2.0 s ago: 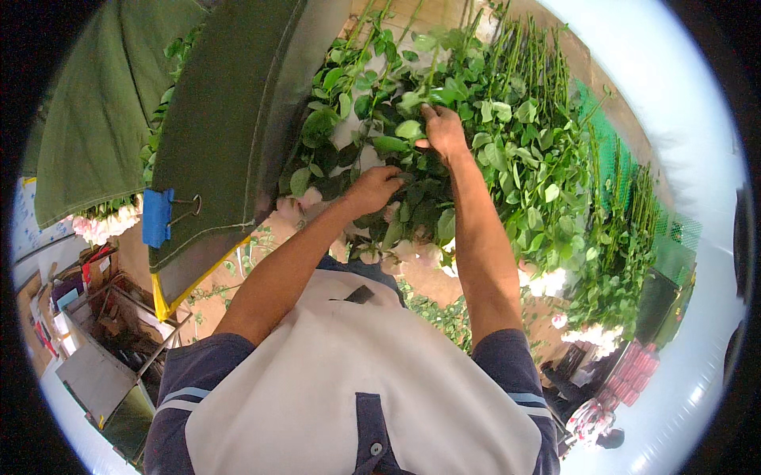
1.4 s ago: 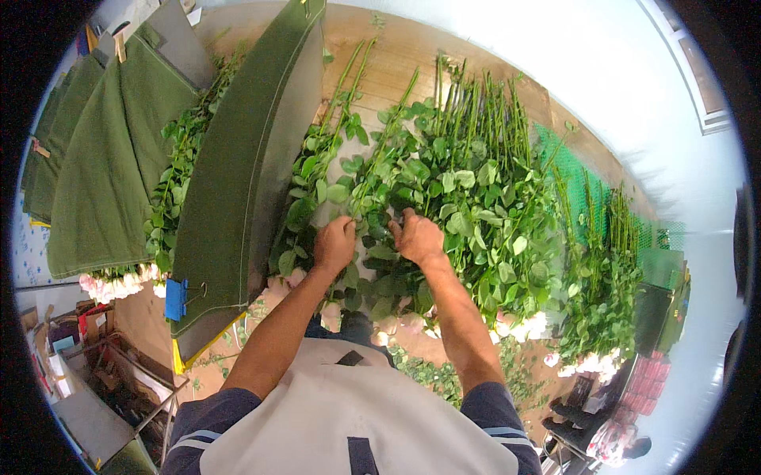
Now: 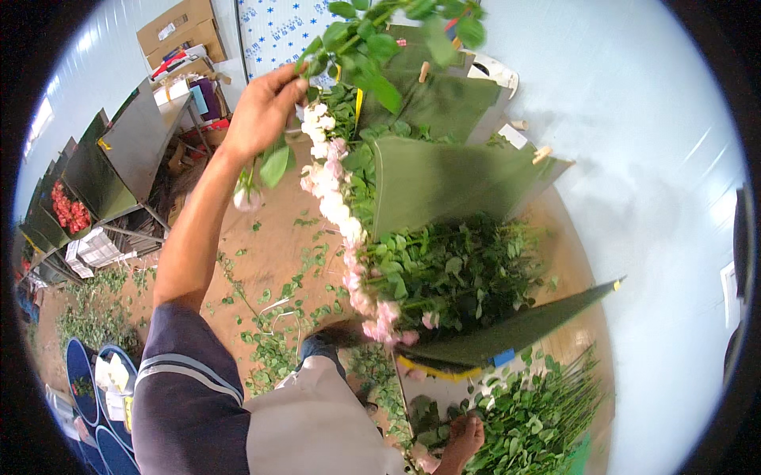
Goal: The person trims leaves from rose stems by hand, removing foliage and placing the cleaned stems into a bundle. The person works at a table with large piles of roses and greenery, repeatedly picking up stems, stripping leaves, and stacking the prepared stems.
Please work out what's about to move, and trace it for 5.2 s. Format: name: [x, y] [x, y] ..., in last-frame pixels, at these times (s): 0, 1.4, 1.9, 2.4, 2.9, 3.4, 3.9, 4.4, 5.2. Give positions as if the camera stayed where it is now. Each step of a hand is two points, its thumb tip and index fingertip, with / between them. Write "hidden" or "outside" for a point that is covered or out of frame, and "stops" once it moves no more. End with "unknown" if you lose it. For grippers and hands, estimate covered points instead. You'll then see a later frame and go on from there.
small bunch of pink roses: hidden hidden hidden [498, 410] [498, 401] [497, 382] [474, 366] [494, 362] [488, 362]
left hand: [304, 84]/[311, 73] [308, 91]/[317, 88] [418, 406]/[415, 406] [476, 418]/[476, 408] [464, 402]/[463, 396] [474, 399]/[471, 394] [452, 374]/[451, 371] [450, 372]/[454, 369] [454, 379]/[455, 373]
right hand: [475, 418]/[467, 416] [429, 428]/[427, 425] [493, 428]/[500, 430] [486, 434]/[496, 428] [479, 408]/[483, 412] [496, 390]/[497, 392] [483, 399]/[486, 406] [474, 379]/[477, 380] [481, 409]/[481, 417]

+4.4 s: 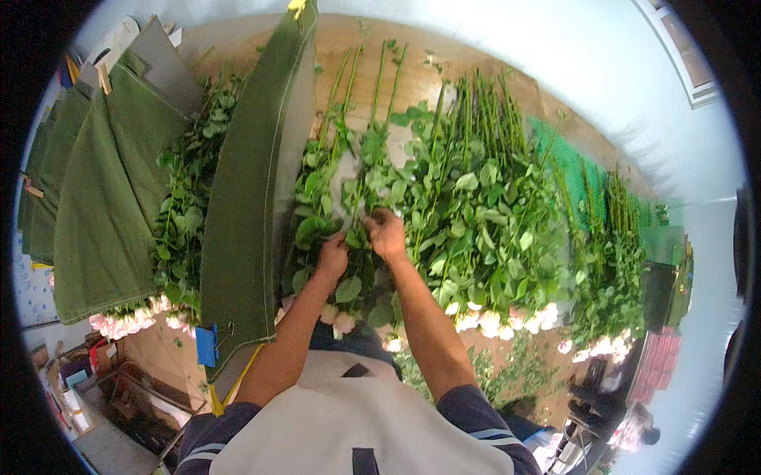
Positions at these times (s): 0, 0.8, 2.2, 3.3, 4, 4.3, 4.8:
small bunch of pink roses: [363, 184] [356, 197] [357, 185] [371, 183] [360, 193] [354, 196] [366, 207]
leafy pink rose stem: hidden hidden hidden hidden [461, 209] [436, 190] hidden
left hand: [344, 241]/[347, 231] [352, 243]/[350, 235] [350, 240]/[350, 238] [354, 242]/[356, 244] [355, 235]/[356, 227] [345, 238]/[349, 230] [354, 239]/[357, 231]
right hand: [367, 219]/[373, 213] [408, 228]/[420, 231] [382, 191]/[389, 190] [420, 200]/[436, 194] [455, 215]/[458, 214] [429, 209]/[437, 202] [438, 213]/[453, 210]

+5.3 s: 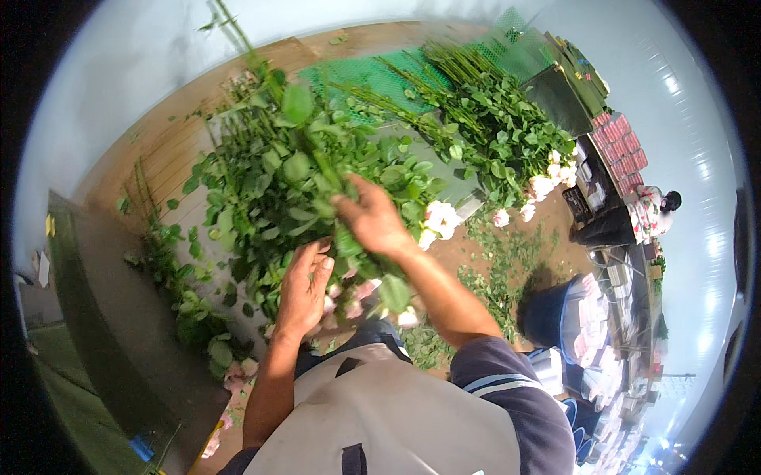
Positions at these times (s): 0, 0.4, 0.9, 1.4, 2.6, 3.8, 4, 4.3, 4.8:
small bunch of pink roses: [315, 160] [414, 106] [400, 98] [416, 114] [391, 121] stops
few long rose stems: [438, 133] [438, 133] [450, 111] [452, 111] hidden hidden hidden hidden hidden
leafy pink rose stem: hidden hidden hidden hidden [244, 251] [222, 285] hidden hidden hidden
leafy pink rose stem: hidden hidden hidden hidden hidden [220, 240] [215, 243] [212, 244] [175, 273]
left hand: [328, 257]/[326, 240] [418, 143]/[417, 145] [401, 129]/[400, 132] [415, 127]/[417, 128] [239, 266]/[241, 258] [237, 307]/[235, 302] [240, 313]/[236, 309] [245, 311]/[241, 309] [214, 338]/[194, 335]
right hand: [336, 199]/[337, 183] [418, 173]/[415, 157] [427, 123]/[430, 118] [439, 130]/[432, 133] [302, 242]/[299, 238] [224, 256]/[229, 246] [223, 266]/[227, 255] [225, 267]/[229, 257] [195, 282]/[199, 264]

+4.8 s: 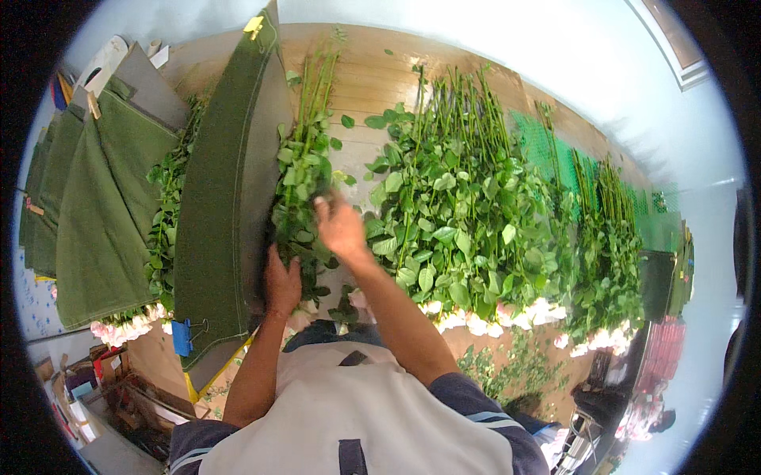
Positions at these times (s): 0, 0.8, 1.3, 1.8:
leafy pink rose stem: hidden [373, 189] [353, 186] [329, 200]
left hand: [294, 257]/[275, 239] [317, 254]/[308, 238] [337, 251]/[335, 240] [324, 249]/[323, 240]
right hand: [323, 202]/[335, 189] [364, 214]/[377, 203] [371, 214]/[386, 210] [374, 223]/[387, 217]

